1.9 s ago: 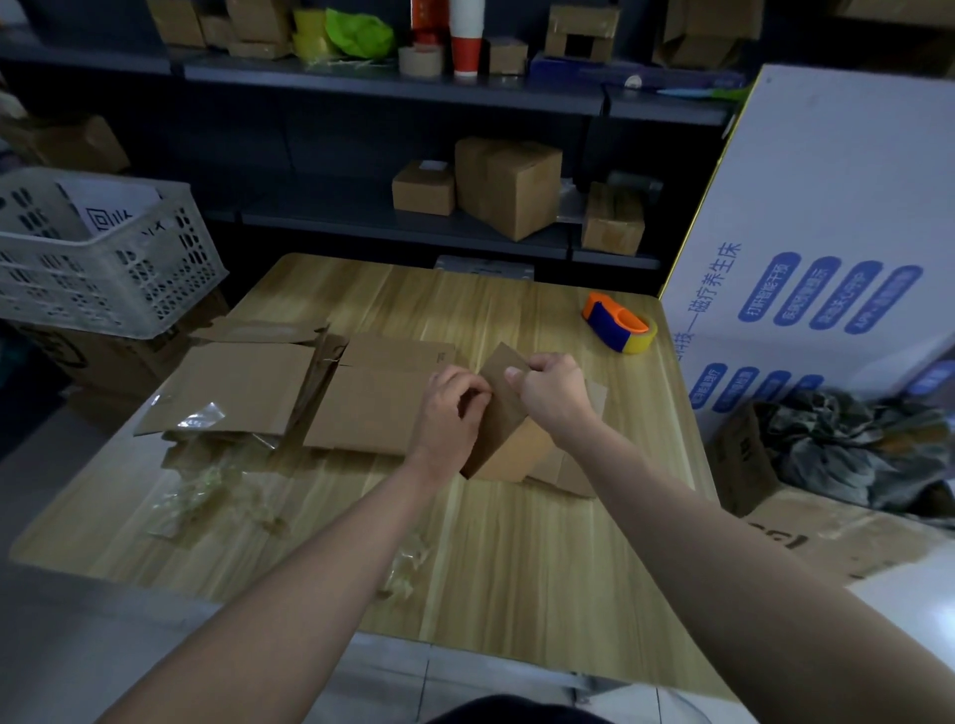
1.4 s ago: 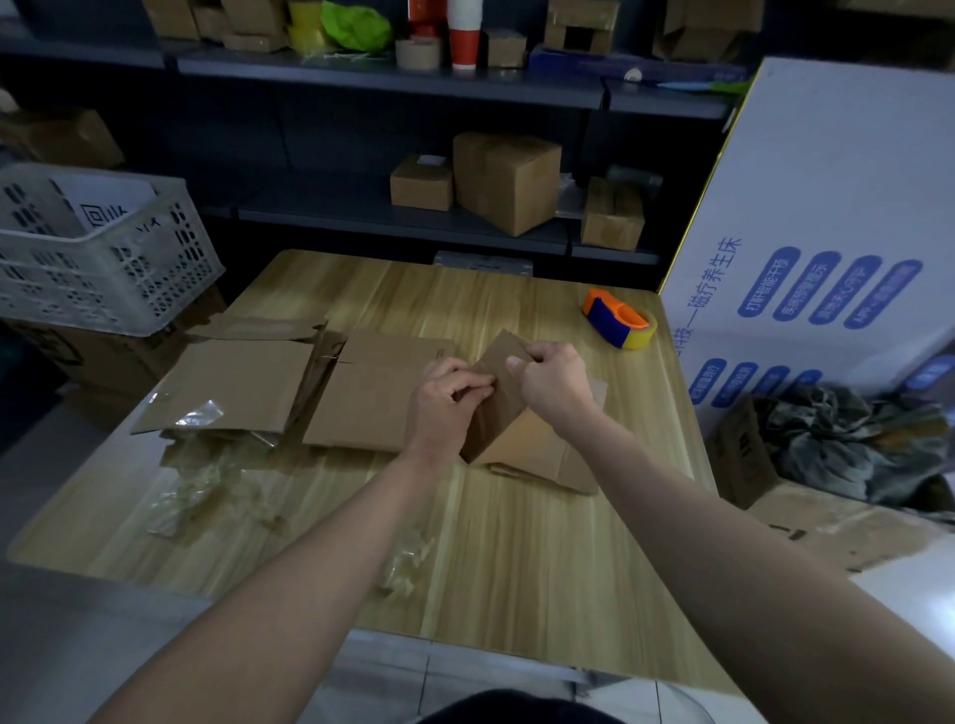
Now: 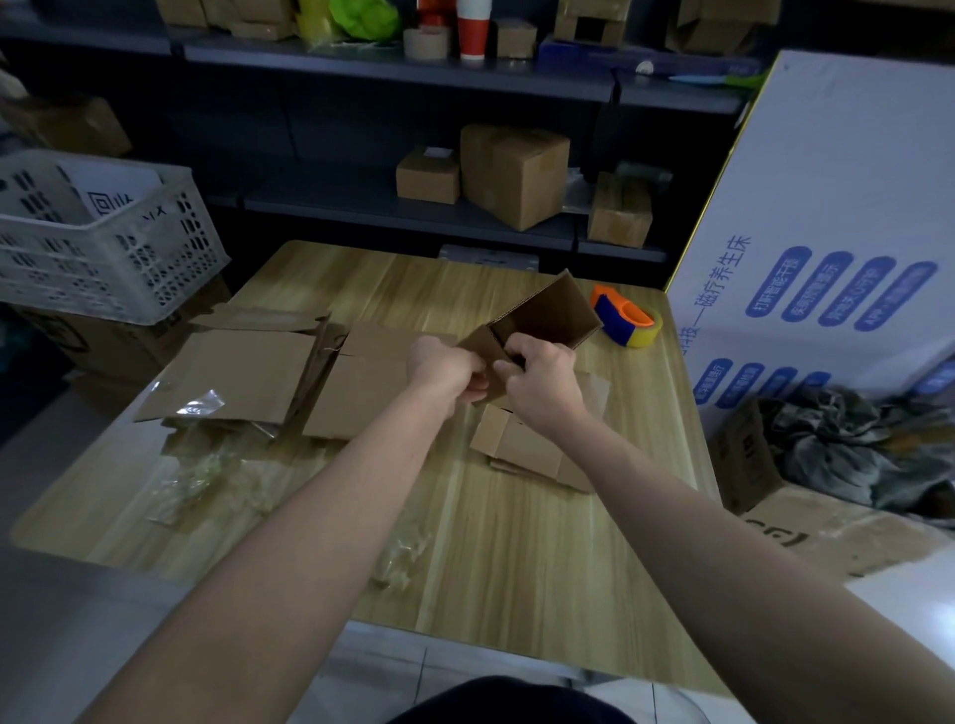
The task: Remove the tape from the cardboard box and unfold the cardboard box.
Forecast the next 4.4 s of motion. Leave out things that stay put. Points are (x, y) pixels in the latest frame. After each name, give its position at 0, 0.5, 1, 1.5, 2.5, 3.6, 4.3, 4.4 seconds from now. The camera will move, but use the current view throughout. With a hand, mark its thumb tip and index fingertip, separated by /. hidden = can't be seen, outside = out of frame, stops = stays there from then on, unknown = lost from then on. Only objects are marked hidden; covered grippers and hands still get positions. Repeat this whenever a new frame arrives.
small brown cardboard box: (525, 331) (517, 344) (520, 356) (546, 360) (501, 393) (514, 388) (486, 412) (483, 416)
strip of clear tape: hidden hidden hidden (469, 346) hidden (367, 411) (401, 521) (404, 528)
left hand: (479, 372)/(475, 366) (480, 367)/(478, 363) (491, 343)/(480, 373) (440, 346)/(451, 344) (450, 379)/(440, 387) (363, 399)/(358, 407) (414, 571)/(405, 556) (431, 574)/(409, 554)
right hand: (503, 362)/(497, 367) (507, 354)/(503, 364) (538, 348)/(532, 351) (582, 376)/(610, 354) (551, 344)/(580, 338) (525, 418)/(548, 352) (500, 444)/(520, 371) (497, 449)/(515, 374)

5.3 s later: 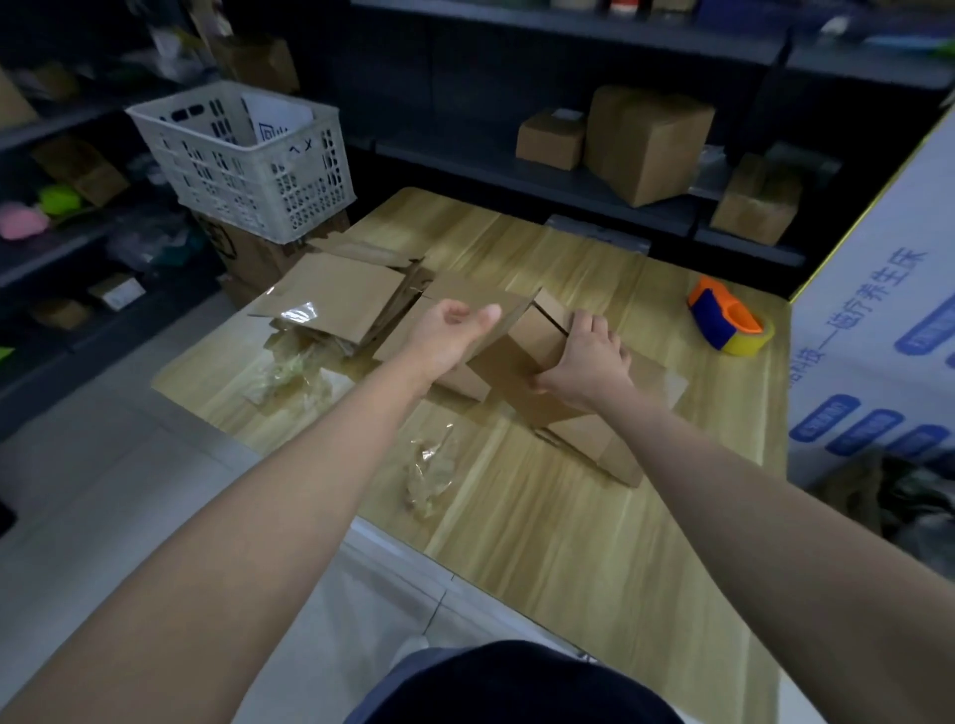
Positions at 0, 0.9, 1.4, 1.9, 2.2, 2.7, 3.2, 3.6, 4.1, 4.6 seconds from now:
small brown cardboard box: (527, 351) (530, 360) (524, 349) (503, 291) (510, 299) (525, 336) (567, 370) (608, 371) (618, 387) (621, 383)
small flattened cardboard boxes: (609, 425) (609, 425) (609, 425) (609, 425) (609, 425) (609, 425) (591, 424) (582, 424) (594, 435) (597, 435)
left hand: (499, 309)/(476, 312) (508, 368)/(518, 338) (527, 333)/(520, 342) (472, 283)/(486, 293) (474, 284)/(488, 292) (481, 307)/(490, 302) (540, 374)/(533, 358) (579, 376)/(561, 360) (587, 395)/(571, 380) (589, 379)/(565, 378)
right hand: (526, 385)/(574, 316) (558, 346)/(556, 368) (546, 321)/(546, 344) (528, 312)/(614, 287) (558, 323)/(594, 311) (580, 322)/(608, 338) (614, 396)/(633, 409) (634, 405)/(650, 416) (626, 405)/(660, 432) (623, 392)/(677, 422)

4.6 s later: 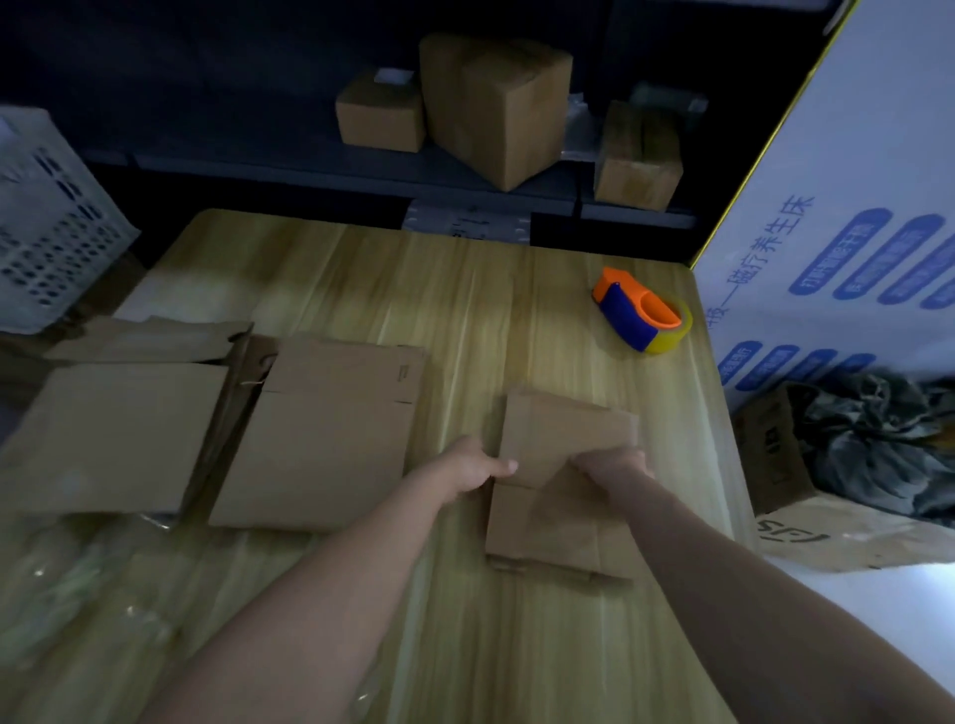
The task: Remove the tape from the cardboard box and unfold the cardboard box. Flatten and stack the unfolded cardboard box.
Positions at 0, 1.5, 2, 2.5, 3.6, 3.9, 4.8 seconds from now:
small brown cardboard box: (564, 481) (319, 427) (345, 423) (341, 416) stops
small flattened cardboard boxes: (555, 569) (256, 510) (283, 504) hidden hidden hidden (317, 498)
large flattened cardboard box with notched flap: (119, 422) (119, 422) (119, 422) (139, 421) (163, 347) (195, 302) (157, 259)
crumpled wad of clear tape: (63, 597) (63, 597) (63, 597) (63, 597) (104, 526) (79, 509) (219, 582)
left hand: (519, 462)/(486, 453) (295, 414)/(282, 414) (288, 391)/(272, 376) (55, 410)/(27, 421) (63, 465)/(33, 453) (10, 495)/outside (142, 600)/(167, 551)
right hand: (560, 453)/(623, 460) (326, 405)/(395, 409) (373, 382)/(430, 355) (160, 399)/(212, 398) (191, 327)/(232, 324) (222, 301)/(255, 296) (224, 261)/(225, 258)

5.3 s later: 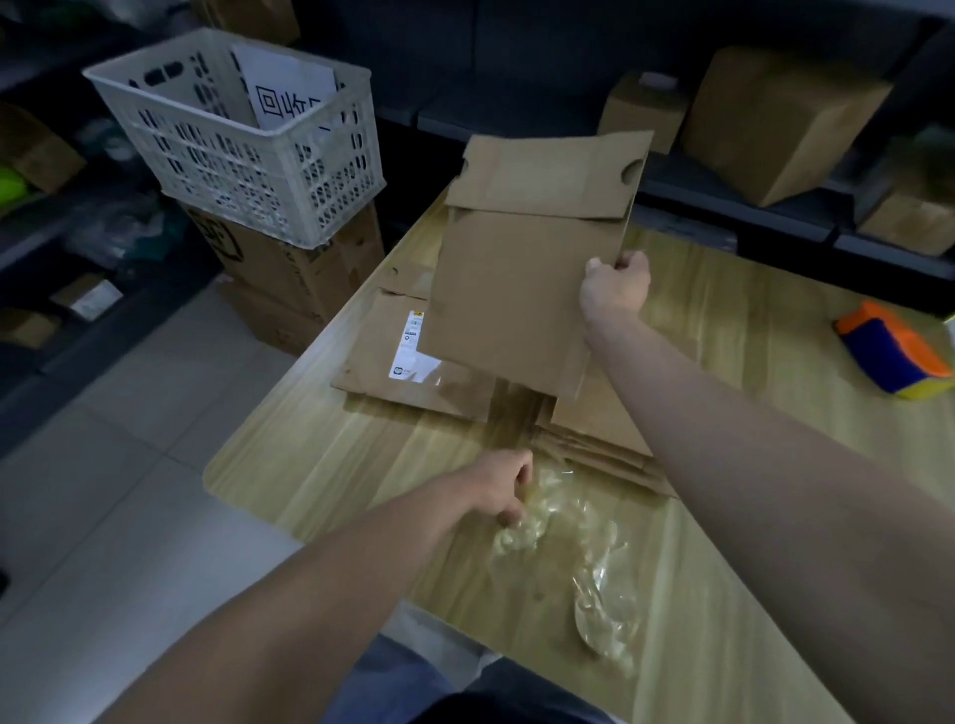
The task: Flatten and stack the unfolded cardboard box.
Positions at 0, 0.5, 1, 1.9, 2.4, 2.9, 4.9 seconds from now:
large flattened cardboard box with notched flap: (530, 269) (477, 287) (465, 304) (430, 341) (406, 323) (404, 324) (416, 348)
flattened cardboard box with white label: (410, 351) (410, 351) (410, 351) hidden hidden (404, 391) (336, 380)
crumpled wad of clear tape: (540, 515) (499, 515) (499, 525) stops
left hand: (522, 520)/(525, 482) (484, 484)/(490, 472) (469, 459)/(468, 462) (403, 342)/(381, 343) (376, 307)/(323, 341) (373, 322)/(347, 340) (395, 316)/(381, 332)
right hand: (601, 264)/(604, 262) (548, 278)/(555, 278) (532, 291)/(544, 284) (468, 333)/(501, 342) (486, 295)/(513, 294) (449, 306)/(509, 307) (482, 363)/(532, 366)

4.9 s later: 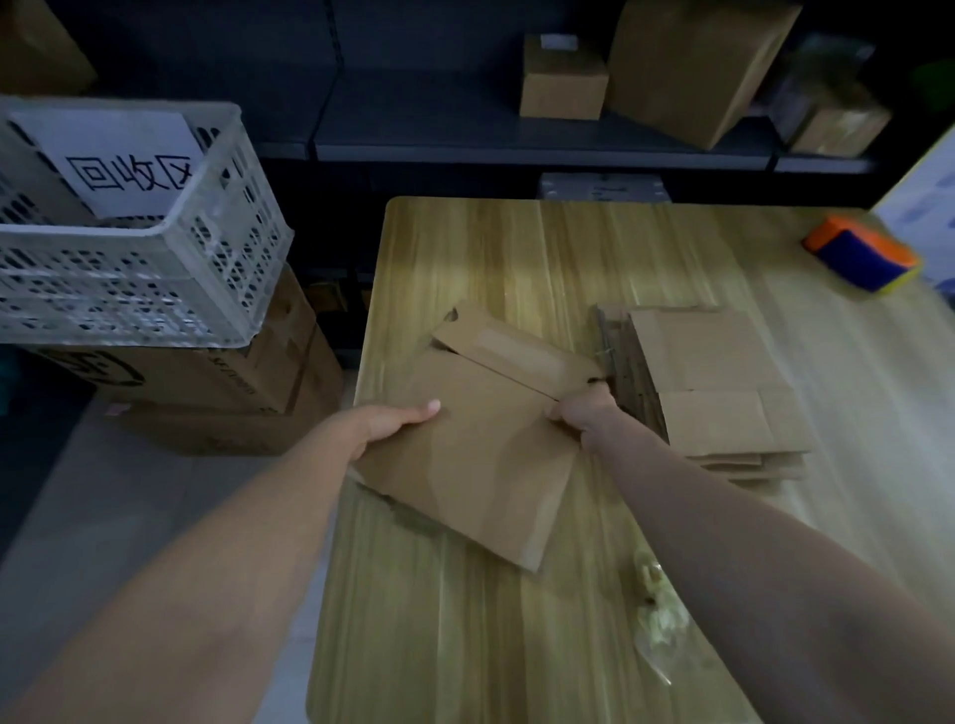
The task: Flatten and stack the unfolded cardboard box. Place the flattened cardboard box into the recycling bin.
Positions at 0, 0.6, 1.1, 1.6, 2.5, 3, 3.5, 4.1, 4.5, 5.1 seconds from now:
small brown cardboard box: (716, 382) (708, 383) (708, 383) (720, 376) (785, 371) (858, 393) (896, 405) (929, 390) stops
small flattened cardboard boxes: (728, 461) (716, 463) (703, 462) (720, 456) (778, 452) (838, 467) (862, 470) hidden hidden hidden
medium flattened cardboard box with printed mark: (619, 366) (619, 366) (619, 366) (619, 366) (619, 366) (619, 366) (619, 366) (733, 396) (687, 388) (593, 275)
large flattened cardboard box with notched flap: (477, 433) (507, 390) (533, 399) (538, 403) (580, 379) (602, 373) (663, 365) (602, 375) (518, 413) (391, 360)
flattened cardboard box with white label: (418, 519) (469, 507) (509, 498) (521, 503) (536, 495) (560, 485) (616, 463) (563, 483) (483, 534) hidden
left hand: (449, 412)/(417, 427) (474, 377)/(439, 380) (503, 395)/(460, 409) (509, 398)/(467, 416) (546, 376)/(521, 394) (573, 371)/(542, 382) (629, 355)/(612, 380) (581, 369)/(540, 387) (487, 418)/(459, 436) (331, 380)/(304, 399)
right hand: (549, 417)/(591, 395) (724, 365)/(759, 364) (726, 397)/(745, 397) (750, 371)/(750, 379) (819, 367)/(806, 365) (886, 393)/(878, 397) (925, 414)/(917, 422) (747, 385)/(750, 380) (691, 396)/(709, 394) (627, 267)/(644, 254)

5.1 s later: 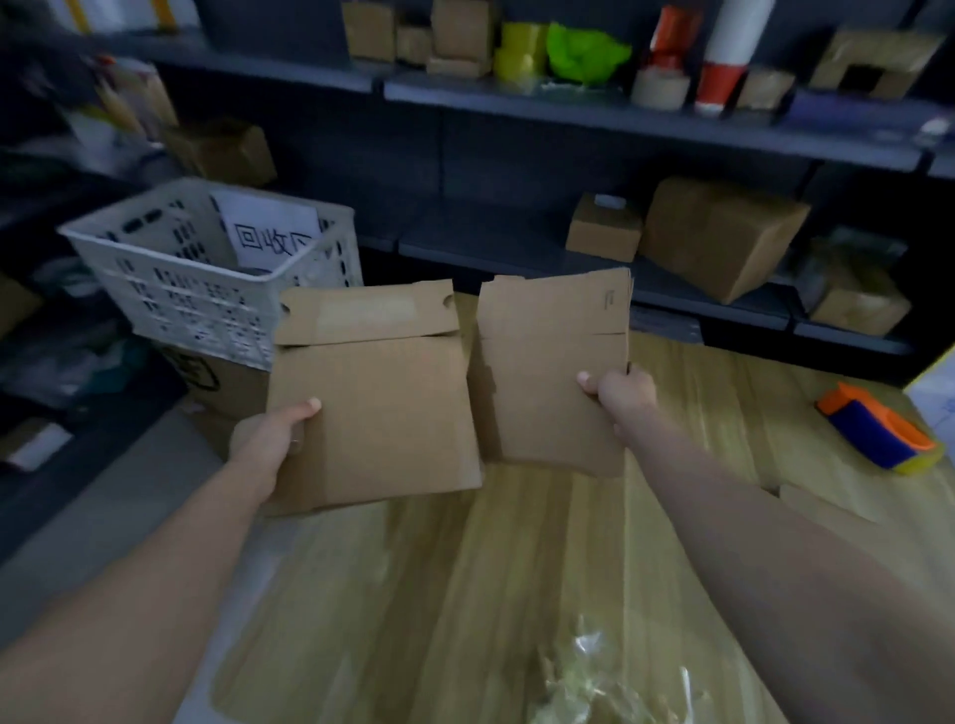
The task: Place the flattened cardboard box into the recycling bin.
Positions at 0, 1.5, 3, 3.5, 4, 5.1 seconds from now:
medium flattened cardboard box with printed mark: (552, 373) outside (191, 99) (226, 123) (215, 121) (120, 123)
large flattened cardboard box with notched flap: (373, 397) outside (220, 241) (235, 275) (248, 304) (248, 304)
left hand: (322, 397)/(302, 408) outside (203, 263)/(200, 260) unknown
right hand: (580, 373)/(605, 368) (168, 141)/(218, 153) (255, 124)/(272, 109) (276, 147)/(286, 136) (275, 155)/(286, 147) (218, 174)/(230, 163)

